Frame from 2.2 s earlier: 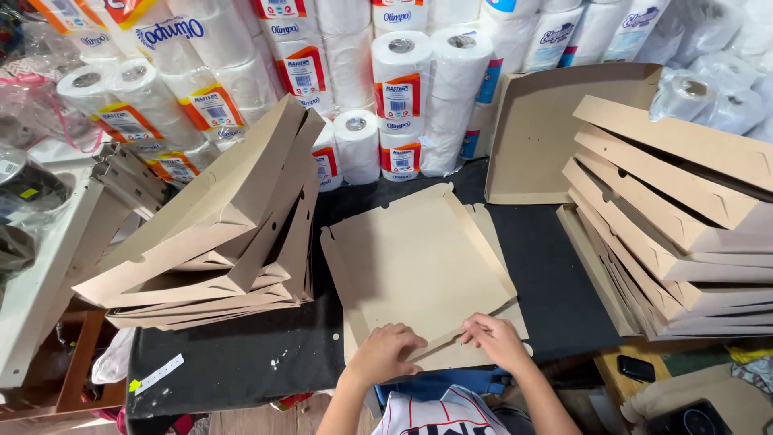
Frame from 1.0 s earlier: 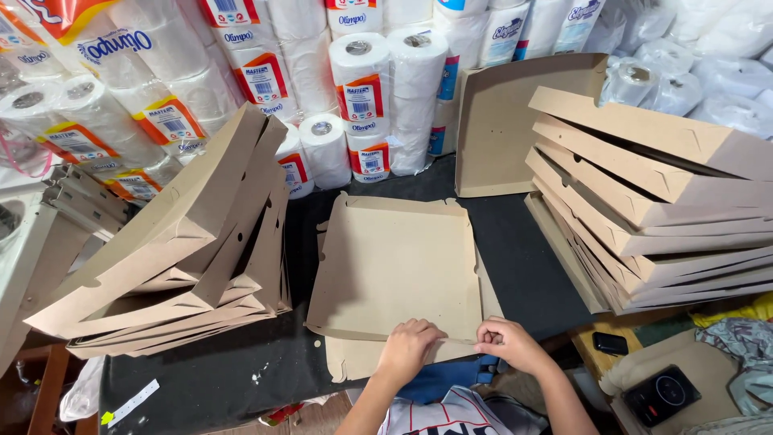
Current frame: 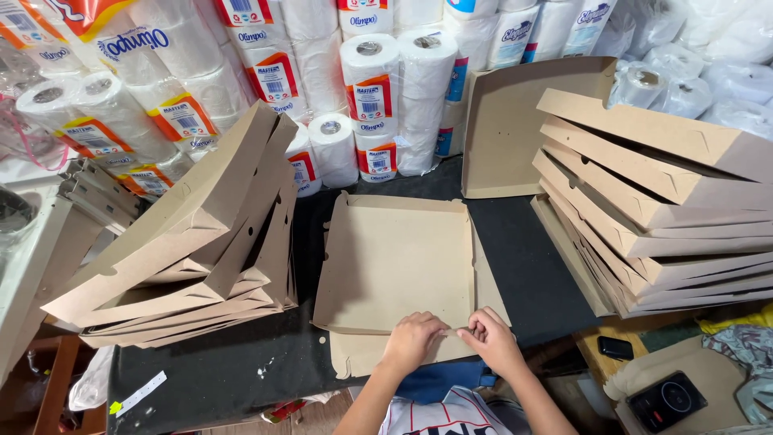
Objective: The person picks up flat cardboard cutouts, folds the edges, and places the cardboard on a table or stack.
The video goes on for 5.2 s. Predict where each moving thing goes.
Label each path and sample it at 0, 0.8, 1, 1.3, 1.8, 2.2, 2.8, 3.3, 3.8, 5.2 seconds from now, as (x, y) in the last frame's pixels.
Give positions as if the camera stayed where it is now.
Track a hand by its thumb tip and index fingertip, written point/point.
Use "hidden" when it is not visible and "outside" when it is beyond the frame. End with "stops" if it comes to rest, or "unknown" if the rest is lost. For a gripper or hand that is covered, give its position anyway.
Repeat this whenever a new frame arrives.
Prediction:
brown cardboard box blank: (396, 266) (397, 265) (401, 266) (408, 267) (410, 268) (415, 268) (415, 261) (417, 259) (397, 266) (405, 260)
left hand: (442, 331)/(445, 331) (449, 331)/(450, 329) (433, 339)/(434, 327) (404, 344)/(401, 334) (436, 344)/(428, 344) (441, 397)/(447, 363) (445, 352)/(448, 351) (430, 341)/(431, 337) (449, 334)/(447, 331) (410, 338)/(407, 335)
right hand: (460, 331)/(473, 334) (469, 326)/(468, 325) (481, 319)/(479, 320) (493, 306)/(491, 305) (442, 338)/(436, 336) (474, 313)/(473, 317) (449, 358)/(454, 353) (449, 353)/(457, 348) (465, 334)/(470, 336) (472, 320)/(465, 301)

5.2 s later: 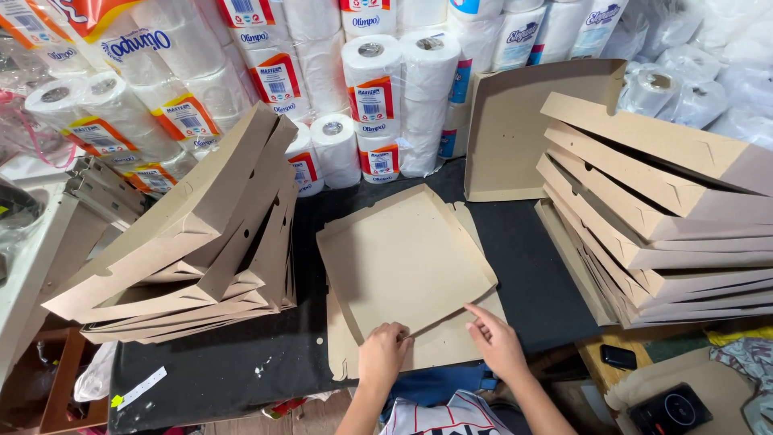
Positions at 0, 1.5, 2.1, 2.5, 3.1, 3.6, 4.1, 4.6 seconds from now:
brown cardboard box blank: (405, 262) (405, 257) (408, 257) (413, 255) (419, 256) (442, 204) (490, 142) (518, 106)
left hand: (407, 341)/(404, 338) (438, 338)/(440, 338) (438, 336)/(438, 334) (435, 335)/(433, 328) (410, 332)/(404, 356) (444, 345)/(440, 336) (446, 294)/(437, 269) (449, 257)/(441, 225)
right hand: (469, 326)/(463, 306) (445, 341)/(455, 348) (440, 336)/(439, 335) (453, 330)/(450, 331) (464, 332)/(467, 332) (474, 319)/(468, 314) (458, 249)/(467, 263) (457, 202)/(459, 208)

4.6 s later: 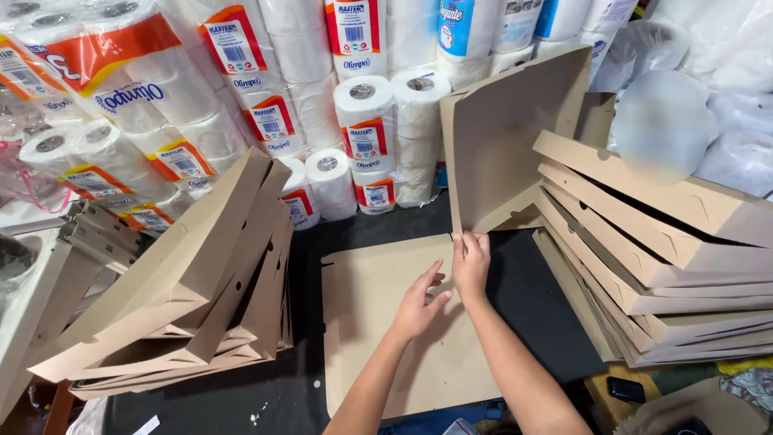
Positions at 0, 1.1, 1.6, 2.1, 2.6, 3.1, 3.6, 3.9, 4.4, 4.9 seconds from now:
brown cardboard box blank: (513, 145) (517, 170) stops
brown cardboard box blank: (386, 320) (386, 320) (386, 320) (419, 327) (415, 330) (416, 328) (417, 323) (422, 313) (447, 304) (435, 341)
left hand: (451, 293)/(441, 260) (380, 302)/(361, 285) (347, 314)/(338, 304) (340, 310)/(336, 306) (352, 328)/(338, 320) (334, 323)/(326, 320) (338, 319)/(329, 318) (338, 313)/(333, 311) (357, 326)/(329, 293) (329, 356)/(338, 336)
right hand: (456, 236)/(459, 241) (471, 271)/(476, 258) (470, 272)/(476, 265) (479, 266)/(479, 262) (470, 272)/(477, 265) (481, 271)/(476, 263) (458, 276)/(466, 262) (479, 270)/(476, 248) (505, 274)/(509, 231) (497, 301)/(486, 287)

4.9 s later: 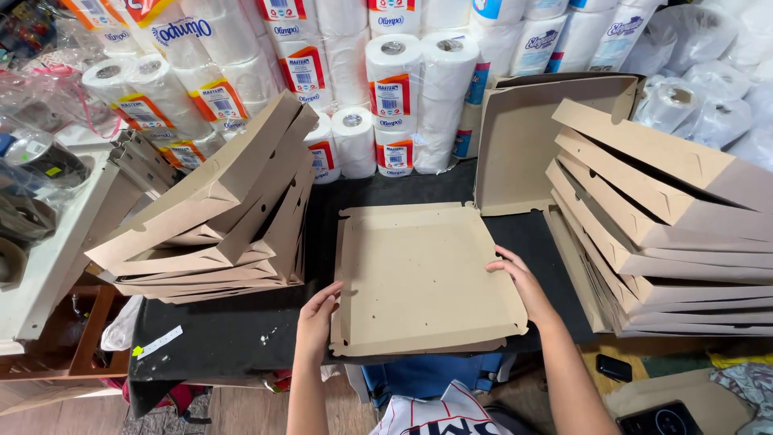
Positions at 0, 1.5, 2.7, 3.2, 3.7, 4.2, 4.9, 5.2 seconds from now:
brown cardboard box blank: (425, 278) (403, 273) (408, 259) (408, 251) (414, 249) (414, 251) (412, 247) (408, 250)
left hand: (332, 298)/(342, 282) (465, 319)/(466, 320) (426, 332)/(432, 319) (439, 320)/(441, 318) (453, 355)/(458, 332) (448, 337)/(445, 335) (426, 328)/(431, 324) (432, 327)/(434, 327)
right hand: (493, 267)/(485, 255) (481, 320)/(483, 321) (496, 291)/(496, 276) (459, 326)/(452, 300) (470, 316)/(469, 296) (444, 344)/(450, 339) (443, 332)/(442, 322) (443, 328)/(444, 320)

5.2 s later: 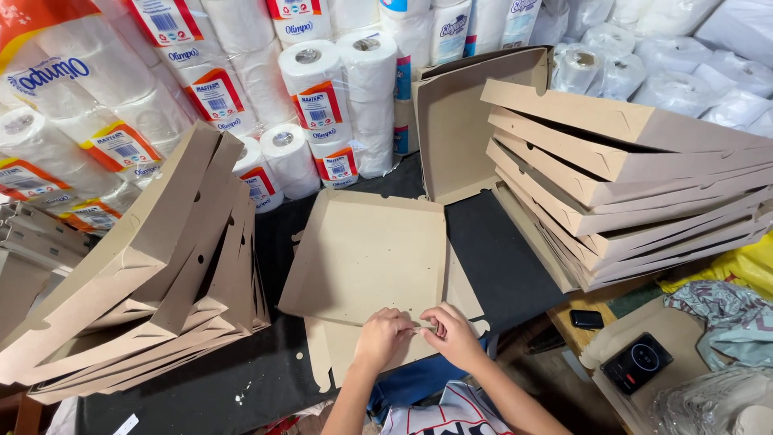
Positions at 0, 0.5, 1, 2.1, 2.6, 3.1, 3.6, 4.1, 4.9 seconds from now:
brown cardboard box blank: (368, 259) (352, 278) (358, 271) (380, 262) (373, 256) (367, 258) stops
left hand: (411, 330)/(413, 329) (424, 320)/(427, 317) (412, 330)/(414, 313) (420, 365)/(422, 342) (423, 325)/(424, 327) (414, 327)/(415, 330) (405, 327)/(408, 323) stops
right hand: (422, 328)/(421, 321) (434, 311)/(427, 305) (450, 292)/(442, 295) (450, 303)/(445, 299) (435, 324)/(434, 311) (425, 336)/(429, 336) (413, 326)/(419, 326) (421, 325)/(421, 326) (410, 326)/(408, 323)

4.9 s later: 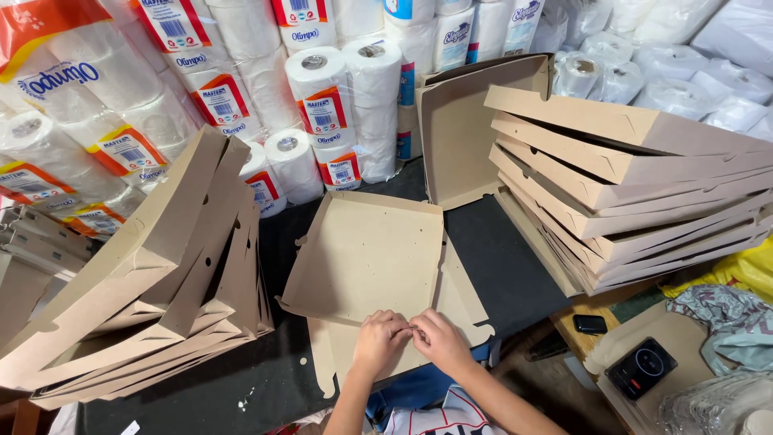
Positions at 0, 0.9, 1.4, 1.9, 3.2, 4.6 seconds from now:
brown cardboard box blank: (367, 261) (374, 266) (362, 284) (378, 279) (363, 269) (362, 277)
left hand: (412, 330)/(411, 330) (377, 338)/(376, 330) (392, 346)/(390, 345) (432, 352)/(428, 339) (415, 336)/(425, 331) (421, 329)/(423, 326)
right hand: (416, 333)/(414, 329) (434, 332)/(435, 337) (438, 325)/(435, 313) (450, 319)/(441, 315) (431, 338)/(429, 331) (436, 322)/(427, 315)

